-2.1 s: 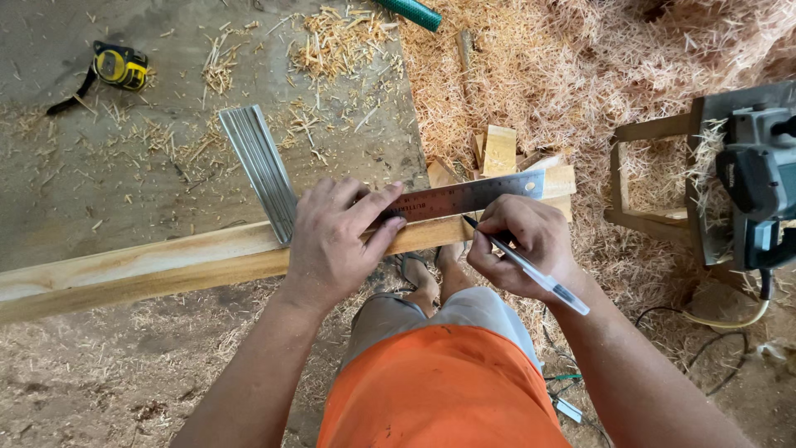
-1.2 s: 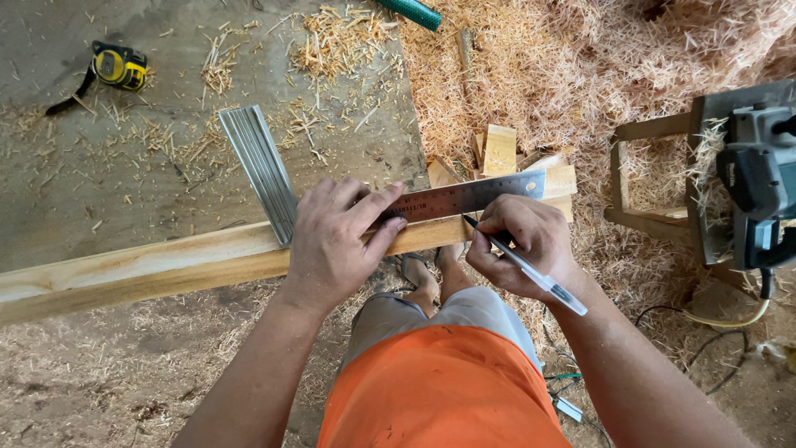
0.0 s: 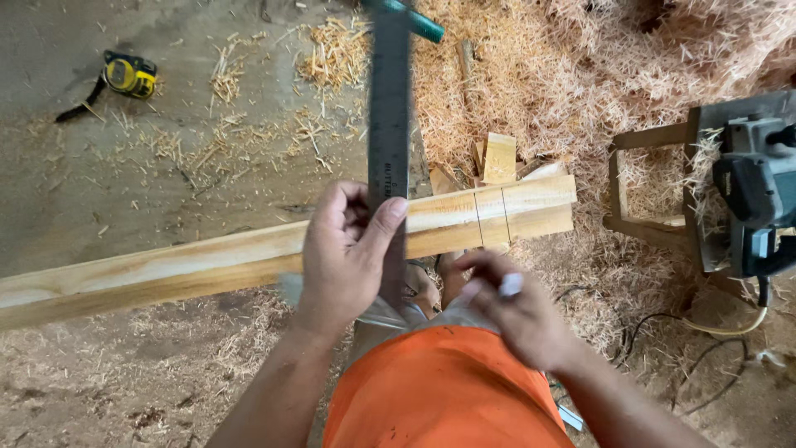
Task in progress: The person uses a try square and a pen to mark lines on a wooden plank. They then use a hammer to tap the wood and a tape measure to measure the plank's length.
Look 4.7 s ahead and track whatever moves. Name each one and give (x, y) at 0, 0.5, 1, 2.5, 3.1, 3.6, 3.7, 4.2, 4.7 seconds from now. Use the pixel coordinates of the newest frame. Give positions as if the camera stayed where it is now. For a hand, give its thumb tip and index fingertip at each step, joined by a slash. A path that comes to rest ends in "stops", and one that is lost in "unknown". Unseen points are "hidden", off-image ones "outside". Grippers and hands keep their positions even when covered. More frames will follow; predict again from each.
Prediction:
metal try square: (388, 187) (430, 177) (436, 179) (435, 178) (435, 182) (436, 186) (437, 185) (442, 189) (362, 195)
ballpoint pen: (509, 286) (483, 252) (501, 248) (498, 244) (555, 248) (542, 249) (542, 249) (621, 235) (541, 237)
left hand: (397, 209)/(385, 209) (446, 311)/(443, 215) (437, 301)/(452, 226) (437, 298)/(452, 225) (426, 305)/(451, 228) (428, 309)/(455, 231) (429, 309)/(454, 231) (459, 305)/(452, 229) (402, 232)/(391, 234)
right hand: (476, 295)/(464, 278) (449, 265)/(452, 292) (466, 266)/(458, 271) (466, 264)/(460, 276) (520, 228)/(503, 221) (500, 227)/(493, 221) (499, 227)/(492, 221) (583, 218)/(536, 234) (515, 239)/(505, 259)

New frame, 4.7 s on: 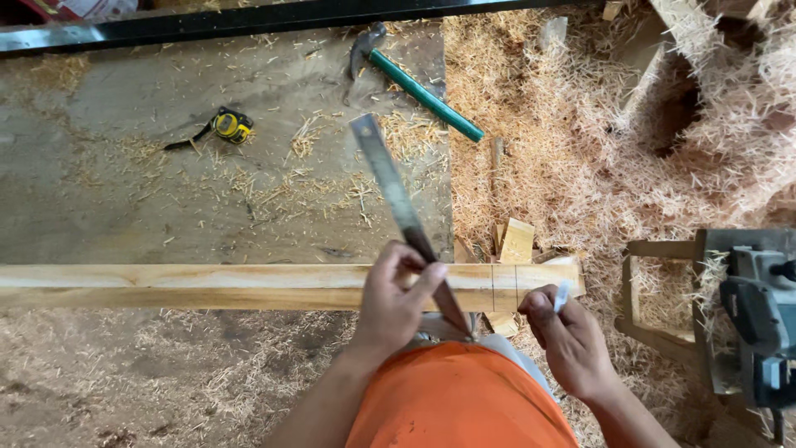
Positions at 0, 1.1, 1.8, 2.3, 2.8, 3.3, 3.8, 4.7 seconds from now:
metal try square: (413, 233) (410, 263) (437, 267) stops
ballpoint pen: (560, 299) (584, 317) (562, 272) (569, 270) (565, 270) (565, 270) (565, 271) (548, 330)
left hand: (442, 268)/(430, 270) (401, 277)/(409, 247) (425, 282)/(436, 249) (430, 280)/(434, 247) stops
right hand: (536, 296)/(525, 316) (562, 281)/(561, 268) (533, 268)/(545, 253) (536, 264)/(551, 249) (526, 267)/(547, 252) (525, 268)/(547, 254) (526, 268)/(548, 253) (504, 300)/(513, 296)

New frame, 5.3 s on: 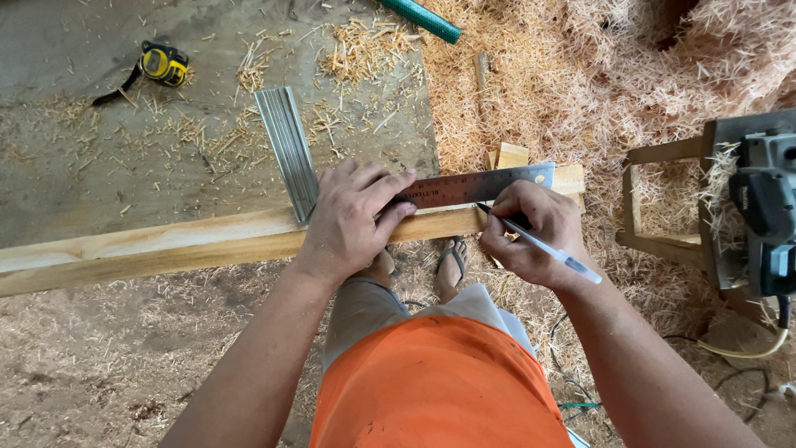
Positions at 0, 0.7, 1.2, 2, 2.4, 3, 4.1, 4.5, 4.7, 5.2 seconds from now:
metal try square: (418, 194) (418, 194) (418, 198) (418, 199) (418, 199) (419, 198) (424, 197) (425, 195) (423, 175) (414, 176)
ballpoint pen: (540, 243) (546, 242) (529, 250) (526, 250) (527, 250) (610, 269) (472, 290) (462, 280) (454, 270) (483, 262)
left hand: (412, 211)/(411, 174) (413, 212)/(412, 173) (415, 217)/(415, 179) (416, 216)/(414, 181) (416, 217)/(416, 182) (413, 215)/(413, 180) (416, 215)/(416, 181) (421, 208)/(418, 178) (418, 193)/(406, 183) (422, 195)/(393, 185)
right hand: (490, 219)/(502, 216) (492, 219)/(503, 213) (479, 228)/(491, 223) (476, 227)/(491, 225) (477, 228)/(490, 224) (550, 246)/(541, 246) (483, 294)/(463, 281) (458, 285)/(445, 275) (428, 297)/(422, 270) (452, 276)/(445, 283)

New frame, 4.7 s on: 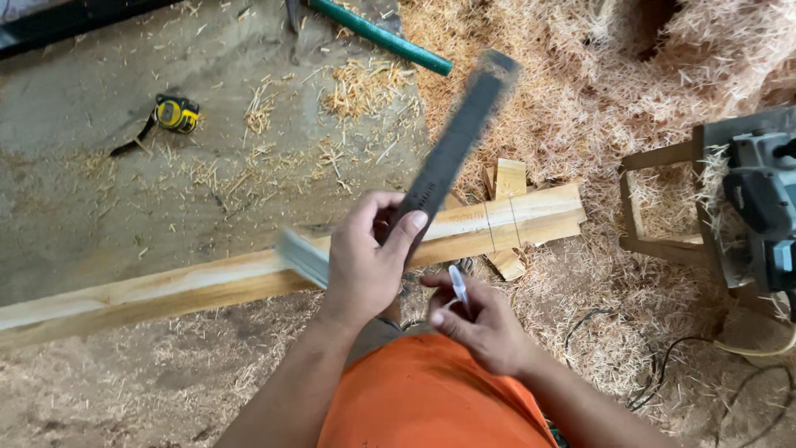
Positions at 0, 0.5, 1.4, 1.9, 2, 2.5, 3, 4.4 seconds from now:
metal try square: (423, 202) (414, 201) (438, 187) stops
ballpoint pen: (459, 289) (486, 278) (505, 257) stops
left hand: (420, 220)/(407, 210) (423, 220)/(395, 212) (431, 299)/(450, 226) stops
right hand: (436, 316)/(428, 290) (458, 294)/(451, 301) (469, 266)/(466, 275) stops

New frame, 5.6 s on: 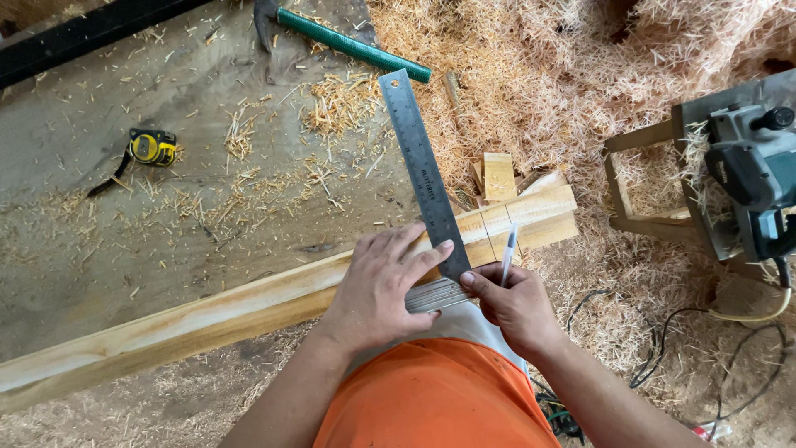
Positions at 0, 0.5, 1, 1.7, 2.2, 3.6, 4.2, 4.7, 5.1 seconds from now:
ballpoint pen: (507, 261) (505, 262) (505, 261) (555, 268) (561, 250) (538, 255) (534, 258) (533, 258) (554, 247)
right hand: (469, 277)/(467, 283) (468, 277)/(468, 285) (467, 276)/(468, 286) (534, 268)/(503, 278) (510, 232)/(502, 242) (493, 238)/(480, 237) (487, 239)/(479, 239) (486, 239)/(478, 240) (522, 229)/(492, 241)

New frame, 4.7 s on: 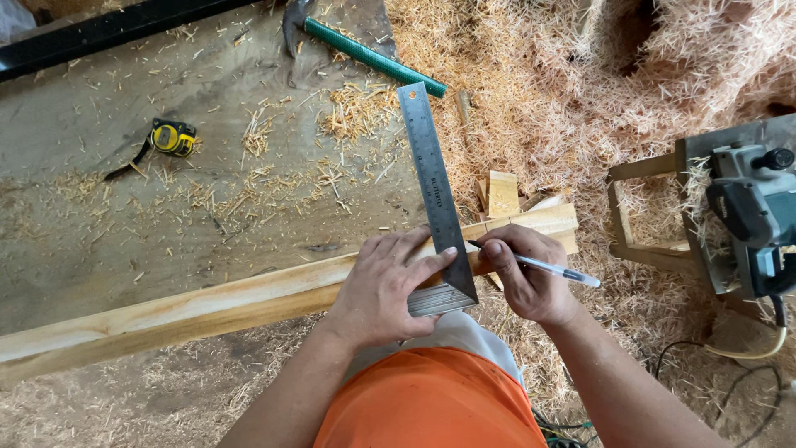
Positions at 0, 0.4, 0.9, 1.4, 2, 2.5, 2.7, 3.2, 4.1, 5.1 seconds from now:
metal try square: (439, 208) (437, 205) (437, 205) (409, 215) (435, 253) (422, 254) (422, 252) stops
ballpoint pen: (535, 263) (556, 253) (488, 282) (451, 320) (702, 272) (554, 238) (554, 239) (555, 235) stops
left hand: (436, 322)/(450, 251) (434, 321)/(449, 250) (433, 322)/(449, 249) (423, 255)/(408, 206) (427, 290)/(419, 243) (407, 272)/(407, 236) stops
right hand: (490, 242)/(482, 244) (525, 233)/(496, 245) (477, 292)/(477, 306) (428, 338)/(429, 340) (681, 253)/(602, 248) (518, 235)/(526, 210) (514, 231)/(526, 213) stops

